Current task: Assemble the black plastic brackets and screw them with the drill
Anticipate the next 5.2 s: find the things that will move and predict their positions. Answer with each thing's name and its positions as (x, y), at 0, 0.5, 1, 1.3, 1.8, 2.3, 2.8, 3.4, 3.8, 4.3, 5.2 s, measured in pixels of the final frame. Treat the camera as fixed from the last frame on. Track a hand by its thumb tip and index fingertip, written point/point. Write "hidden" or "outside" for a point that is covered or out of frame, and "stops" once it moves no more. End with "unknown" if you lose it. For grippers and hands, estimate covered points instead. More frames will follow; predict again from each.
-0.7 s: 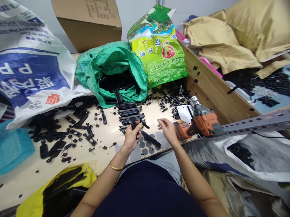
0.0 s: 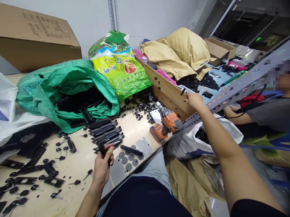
long black plastic bracket body: (132, 151) (132, 151) (127, 147) (127, 150) (124, 150) (125, 150) (125, 150) (125, 150) (125, 150) (125, 150) (120, 159)
short black plastic link: (102, 151) (104, 153) (109, 157) (115, 155) (117, 153) (119, 152) (119, 151) (121, 151) (120, 150) (120, 151) (106, 161)
left hand: (113, 147)/(112, 144) (115, 150)/(113, 147) (110, 148)/(112, 149) (116, 154)/(117, 154) (120, 155)/(117, 149) (120, 153)/(120, 148) (120, 152)/(121, 147) (121, 150)/(122, 144) (121, 149)/(122, 144) (122, 149)/(122, 145) (108, 160)/(108, 154)
right hand: (186, 100)/(187, 99) (187, 82)/(191, 86) (128, 150)/(129, 145) (129, 153)/(127, 147) (128, 152)/(122, 146) (127, 152)/(121, 146) (127, 152)/(121, 146) (127, 153)/(121, 145) (128, 153)/(121, 145) (128, 153)/(122, 146) (135, 107)/(135, 104)

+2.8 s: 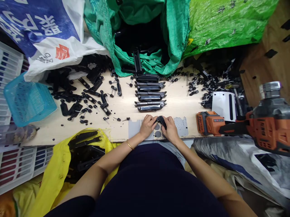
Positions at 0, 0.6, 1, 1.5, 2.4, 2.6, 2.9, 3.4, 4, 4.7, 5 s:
long black plastic bracket body: (162, 122) (163, 123) (163, 122) (162, 122) (155, 127) (154, 128) (153, 126) (156, 127) (159, 124) (163, 131) (165, 131)
short black plastic link: (157, 120) (159, 121) (158, 121) (157, 121) (143, 121) (142, 122) (142, 121) hidden hidden (163, 157) (165, 158)
forked black plastic arm: hidden hidden hidden hidden hidden (195, 92) (178, 119) (181, 108) (183, 106) (187, 114) (193, 115)
left hand: (158, 122)/(160, 117) (159, 120)/(162, 115) (160, 120)/(162, 115) (160, 119)/(162, 116) (145, 121)/(146, 116) (145, 121)/(146, 116) (144, 121)/(144, 115) (153, 128)/(157, 124) (162, 128)/(161, 126) (160, 137)/(161, 133) (162, 137)/(162, 133)
right hand: (163, 125)/(160, 116) (164, 126)/(160, 115) (164, 126)/(161, 115) (164, 126)/(161, 116) (202, 79)/(204, 75) (201, 99)/(200, 94) (192, 116)/(183, 114) (177, 117)/(181, 122) (175, 109)/(170, 116) (179, 113)/(169, 123) (183, 115)/(174, 125)

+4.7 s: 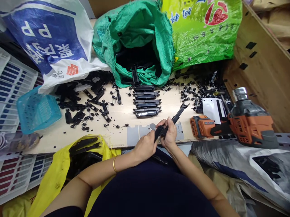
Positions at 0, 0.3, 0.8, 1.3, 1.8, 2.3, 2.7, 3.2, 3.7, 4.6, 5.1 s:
long black plastic bracket body: (157, 133) (159, 133) (149, 127) (152, 129) (150, 126) (145, 125) (145, 125) (145, 125) (144, 125) (145, 124) (150, 125)
short black plastic link: (159, 160) (162, 161) (137, 140) (137, 143) (139, 142) (137, 135) (137, 135) (137, 134) (137, 135) (137, 135) (147, 147)
forked black plastic arm: (177, 116) (181, 116) (169, 127) (173, 128) (168, 125) (167, 125) (167, 125) (171, 124) (171, 124) (170, 124) (171, 114)
small black knob screw: hidden hidden hidden hidden hidden (168, 89) (171, 104) (160, 120) (155, 123) hidden hidden
left hand: (156, 140)/(156, 136) (157, 140)/(157, 136) (147, 128)/(151, 123) (150, 130)/(153, 125) (150, 128)/(153, 122) (129, 128)/(133, 124) (124, 124)/(126, 121) (133, 122)/(130, 120) (131, 125)/(131, 124) (137, 128)/(139, 122) (147, 130)/(146, 128)
right hand: (169, 116)/(162, 125) (173, 117)/(166, 126) (162, 128)/(164, 133) (156, 133)/(153, 125) (170, 111)/(169, 109) (167, 92)/(166, 88) (170, 107)/(169, 101) (157, 120)/(161, 118) (155, 124)/(153, 121) (158, 127)/(154, 119) (173, 120)/(176, 113)

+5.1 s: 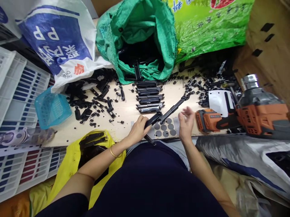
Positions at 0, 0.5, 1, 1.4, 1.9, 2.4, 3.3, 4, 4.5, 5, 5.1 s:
orange cordless drill: (247, 115) (247, 115) (247, 115) (247, 115) (247, 115) (247, 115) (247, 115) (247, 115) (250, 116) (207, 94) (179, 88)
long black plastic bracket body: (153, 120) (161, 131) (158, 130) (157, 129) (155, 128) (164, 122) (154, 136) (168, 128) (150, 118) stops
short black plastic link: (150, 140) (163, 150) (160, 149) (159, 148) (158, 145) hidden hidden hidden hidden hidden hidden
forked black plastic arm: (174, 108) (176, 100) (177, 102) (173, 99) (167, 97) (181, 103) (166, 134) (181, 125) hidden hidden hidden
left hand: (150, 125)/(149, 123) (162, 125)/(163, 127) (156, 114)/(162, 127) (154, 114)/(162, 125) (154, 111)/(162, 119) (165, 134)/(161, 113) (160, 142)/(159, 135) (172, 137)/(170, 119) (162, 115)/(161, 103) (164, 92)/(154, 82) (164, 93)/(155, 85)
right hand: (176, 113)/(179, 107) (168, 105)/(164, 115) (165, 108)/(162, 116) (162, 107)/(159, 115) (158, 104)/(156, 114) (172, 106)/(167, 112) (161, 137)/(170, 142) (172, 118)/(161, 120) (231, 123)/(234, 112) (193, 96)/(191, 96) (168, 90)/(170, 90)

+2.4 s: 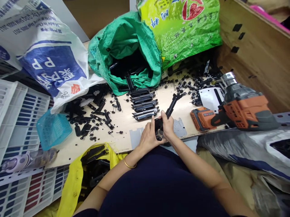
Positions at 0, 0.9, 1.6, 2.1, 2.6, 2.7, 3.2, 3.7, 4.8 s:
orange cordless drill: (235, 108) (235, 108) (235, 108) (238, 110) (195, 97) (169, 95) (145, 87) (146, 95) (153, 111)
long black plastic bracket body: (158, 127) (147, 143) (159, 133) (145, 125) (145, 125) (145, 125) (145, 125) (145, 125) (137, 131)
forked black plastic arm: (172, 106) (160, 139) (173, 128) hidden hidden hidden hidden hidden hidden
left hand: (162, 139)/(155, 118) (155, 149)/(154, 141) (166, 141)/(161, 123) (157, 120)/(154, 108) (156, 97)/(145, 90) (156, 99)/(147, 92) (157, 99)/(150, 96) unknown
right hand: (163, 110)/(160, 117) (154, 143)/(165, 147) (164, 123)/(155, 126) (221, 119)/(223, 108) (179, 99)/(179, 98) (155, 96)/(158, 96) (133, 94)/(133, 92) (136, 101)/(136, 99) (140, 118)/(140, 117)

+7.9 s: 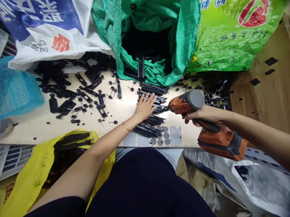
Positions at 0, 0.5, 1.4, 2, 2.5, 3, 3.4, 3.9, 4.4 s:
orange cordless drill: (204, 121) (195, 122) (198, 153) (186, 152) (222, 151) (201, 128) (193, 111) (198, 120) hidden
left hand: (156, 106)/(157, 95) (155, 108)/(157, 97) (149, 127)/(151, 117) (150, 128)/(153, 118) (163, 101)/(164, 100) (160, 102)/(163, 95) (155, 100)/(158, 98) (157, 102)/(159, 97) (161, 101)/(159, 100)
right hand: (184, 119)/(180, 115) (178, 124)/(173, 117) (180, 150)/(175, 141) (173, 155)/(165, 145) (206, 148)/(203, 139) (187, 124)/(187, 118) (176, 111)/(175, 106) (185, 119)/(185, 110) unknown

